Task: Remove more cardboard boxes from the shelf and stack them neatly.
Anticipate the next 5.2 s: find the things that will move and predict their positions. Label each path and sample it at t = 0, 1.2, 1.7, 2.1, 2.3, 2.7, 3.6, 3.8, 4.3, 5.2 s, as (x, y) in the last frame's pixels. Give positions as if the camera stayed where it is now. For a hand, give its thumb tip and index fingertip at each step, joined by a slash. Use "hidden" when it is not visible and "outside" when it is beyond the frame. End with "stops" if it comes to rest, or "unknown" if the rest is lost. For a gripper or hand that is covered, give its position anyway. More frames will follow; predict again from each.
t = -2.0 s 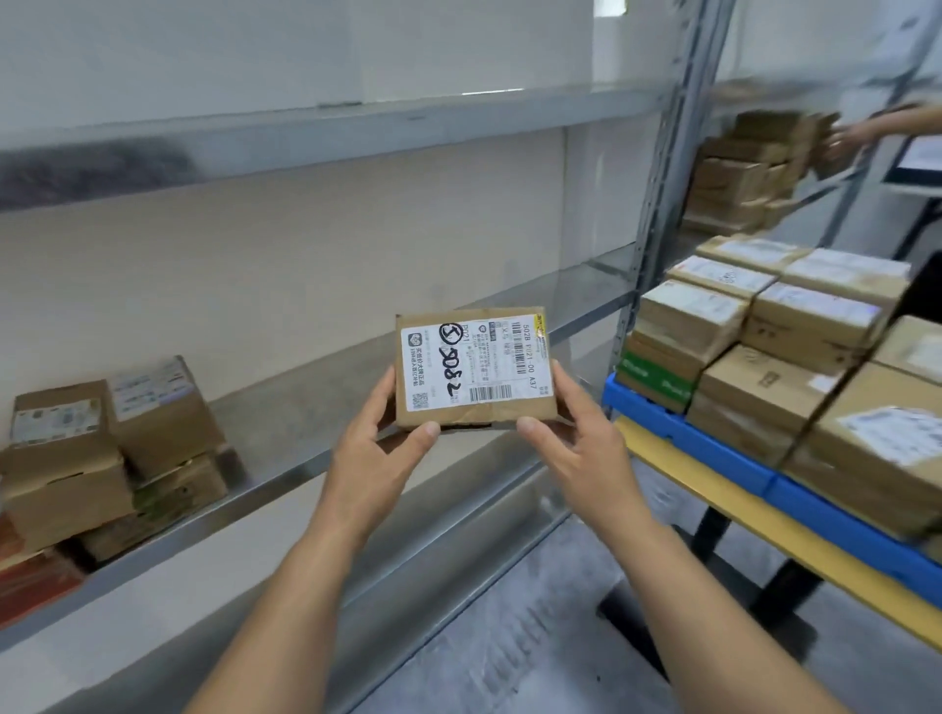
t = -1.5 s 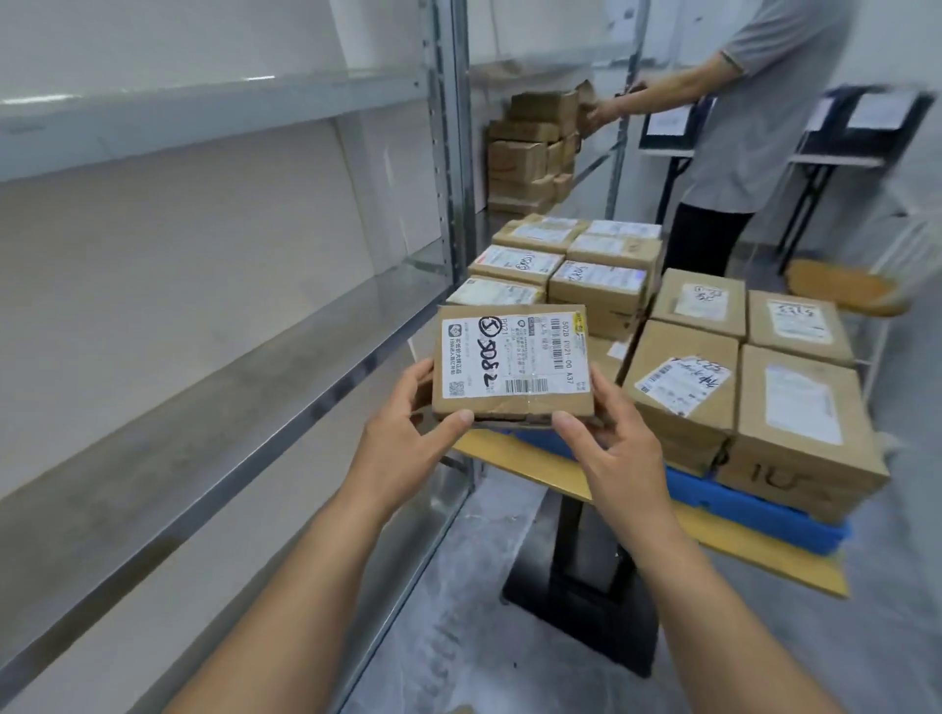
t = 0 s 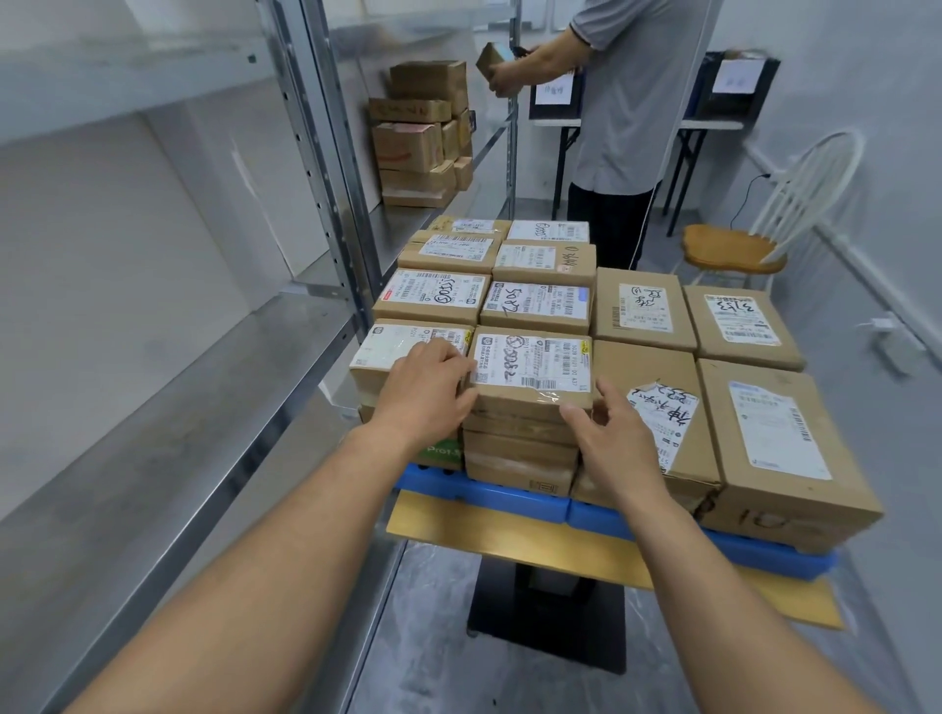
left hand: (474, 377)/(474, 360) outside unknown
right hand: (563, 399)/(580, 373) outside unknown

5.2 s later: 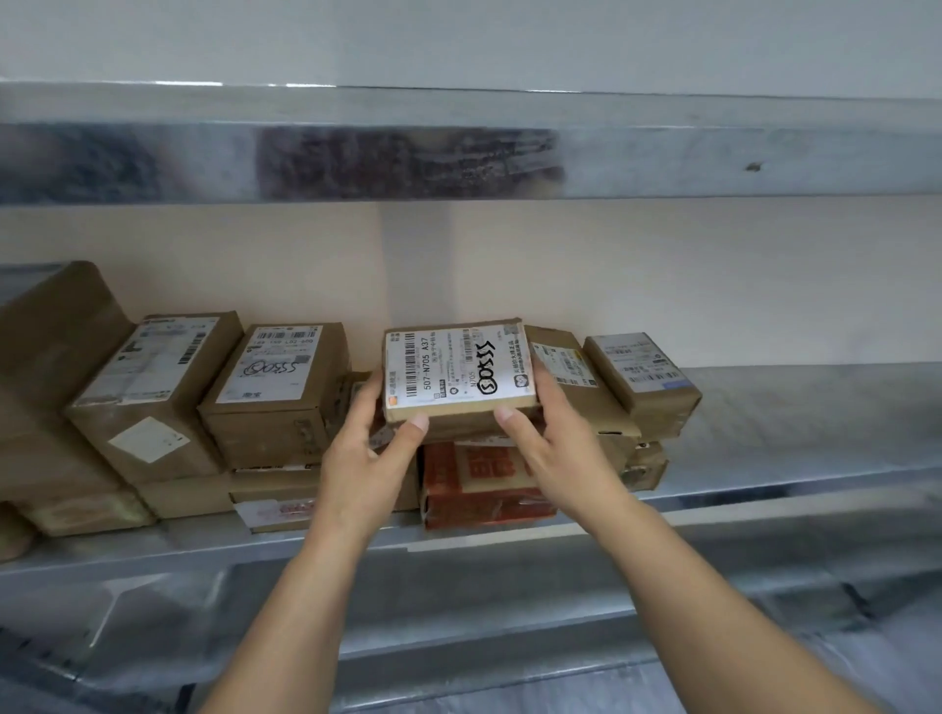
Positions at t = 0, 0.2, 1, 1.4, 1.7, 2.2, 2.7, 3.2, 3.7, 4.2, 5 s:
small flat cardboard box with bold 55503 marking: (459, 375) (500, 368) outside outside outside outside hidden hidden outside outside outside
left hand: (430, 414)/(396, 356) (464, 412)/(433, 348) outside outside outside outside outside outside outside outside outside
right hand: (495, 404)/(506, 355) (541, 404)/(554, 341) outside outside outside unknown

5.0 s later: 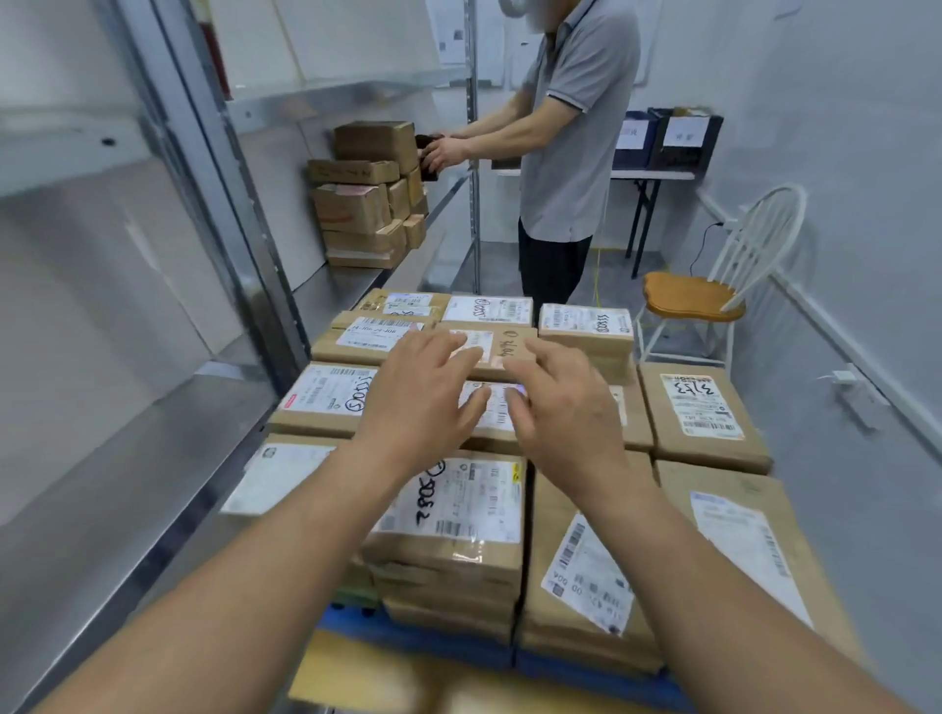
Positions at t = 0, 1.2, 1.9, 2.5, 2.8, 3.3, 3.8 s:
right hand: (515, 389)/(507, 374) outside unknown

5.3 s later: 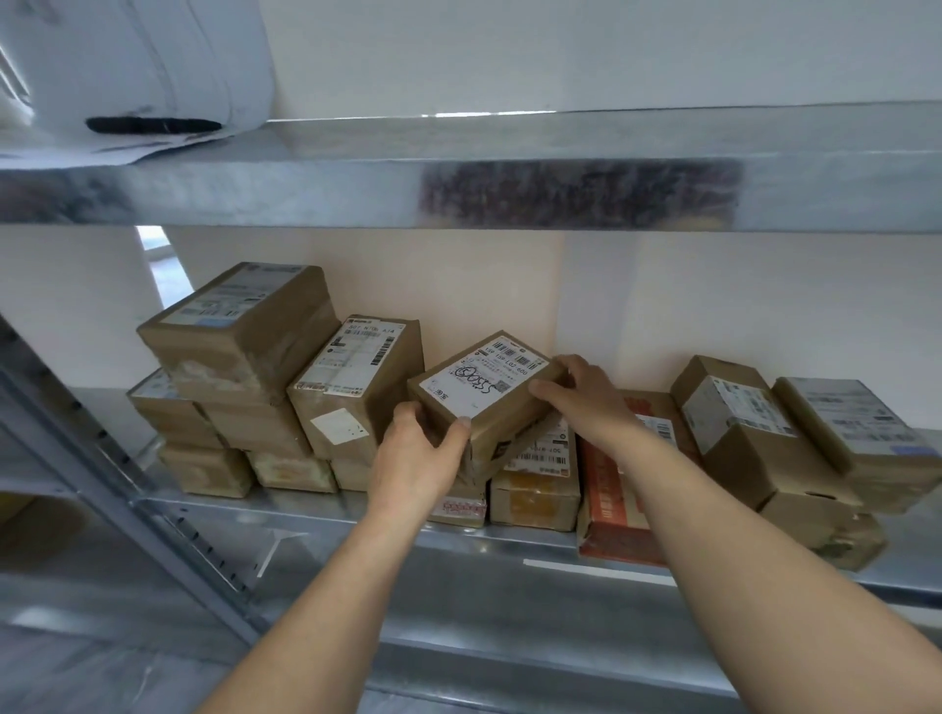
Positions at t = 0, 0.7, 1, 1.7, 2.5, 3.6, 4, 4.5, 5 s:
cardboard box with black logo and thin handwriting: (487, 395) (515, 405) (534, 413) (744, 481) outside hidden hidden hidden hidden
left hand: (463, 414)/(421, 402) (474, 463)/(429, 381) (478, 477)/(440, 391) (662, 548)/(637, 420) outside unknown
right hand: (526, 380)/(548, 357) (545, 466)/(563, 395) (557, 486)/(609, 396) (783, 610)/(894, 505) unknown

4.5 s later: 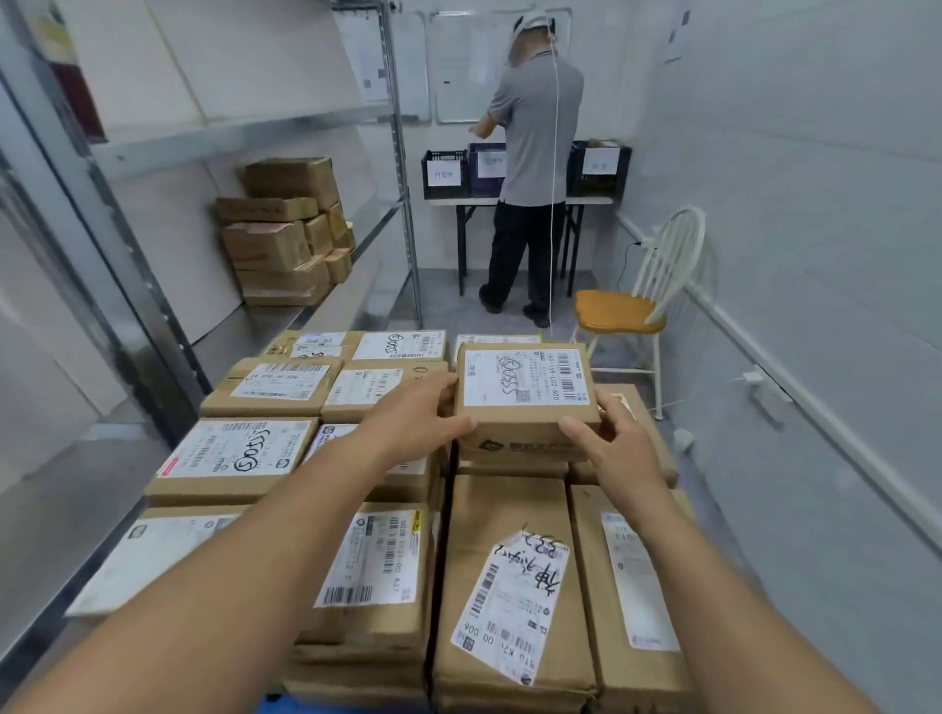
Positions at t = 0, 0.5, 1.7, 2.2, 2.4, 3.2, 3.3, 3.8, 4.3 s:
cardboard box with black logo and thin handwriting: (525, 395) (513, 409) (522, 403) stops
left hand: (474, 416)/(466, 374) (462, 411)/(463, 404) (391, 463)/(384, 407) outside/(193, 634) outside unknown
right hand: (562, 417)/(570, 381) (554, 425)/(557, 392) (445, 457)/(438, 411) (330, 643)/(315, 582) outside unknown

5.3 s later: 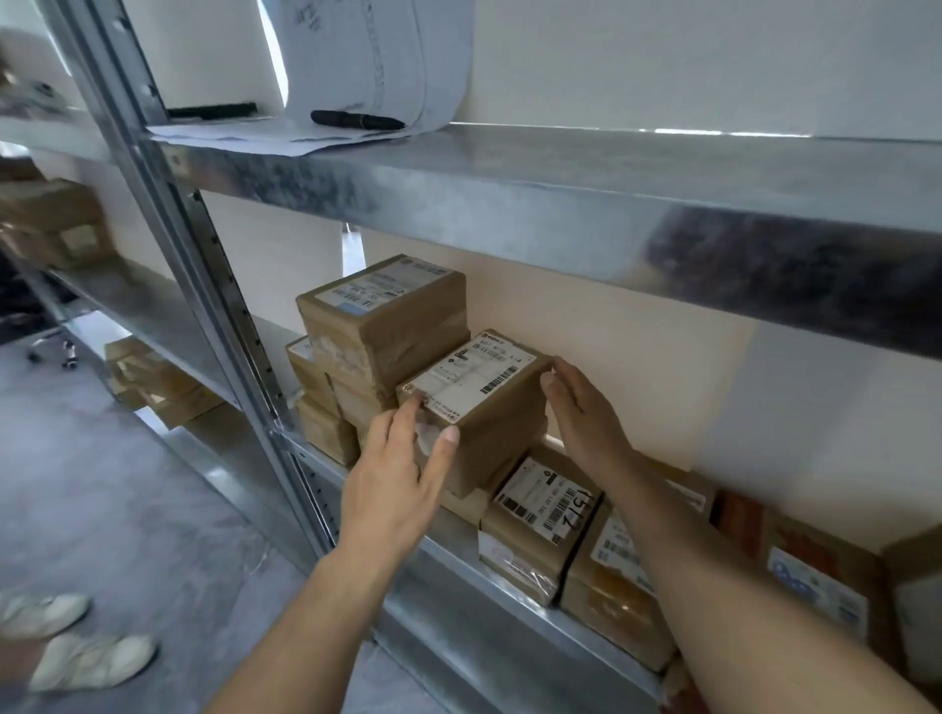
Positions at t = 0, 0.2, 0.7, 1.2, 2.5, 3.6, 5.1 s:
cardboard box with white diamond sticker: (475, 402) (495, 418) (512, 431) (566, 489) hidden hidden hidden
left hand: (455, 427)/(420, 385) (454, 426)/(425, 386) (442, 467)/(441, 413) (457, 572)/(453, 491) unknown
right hand: (548, 372)/(545, 356) (559, 384)/(556, 379) (542, 469)/(552, 419) (575, 614)/(630, 520) unknown

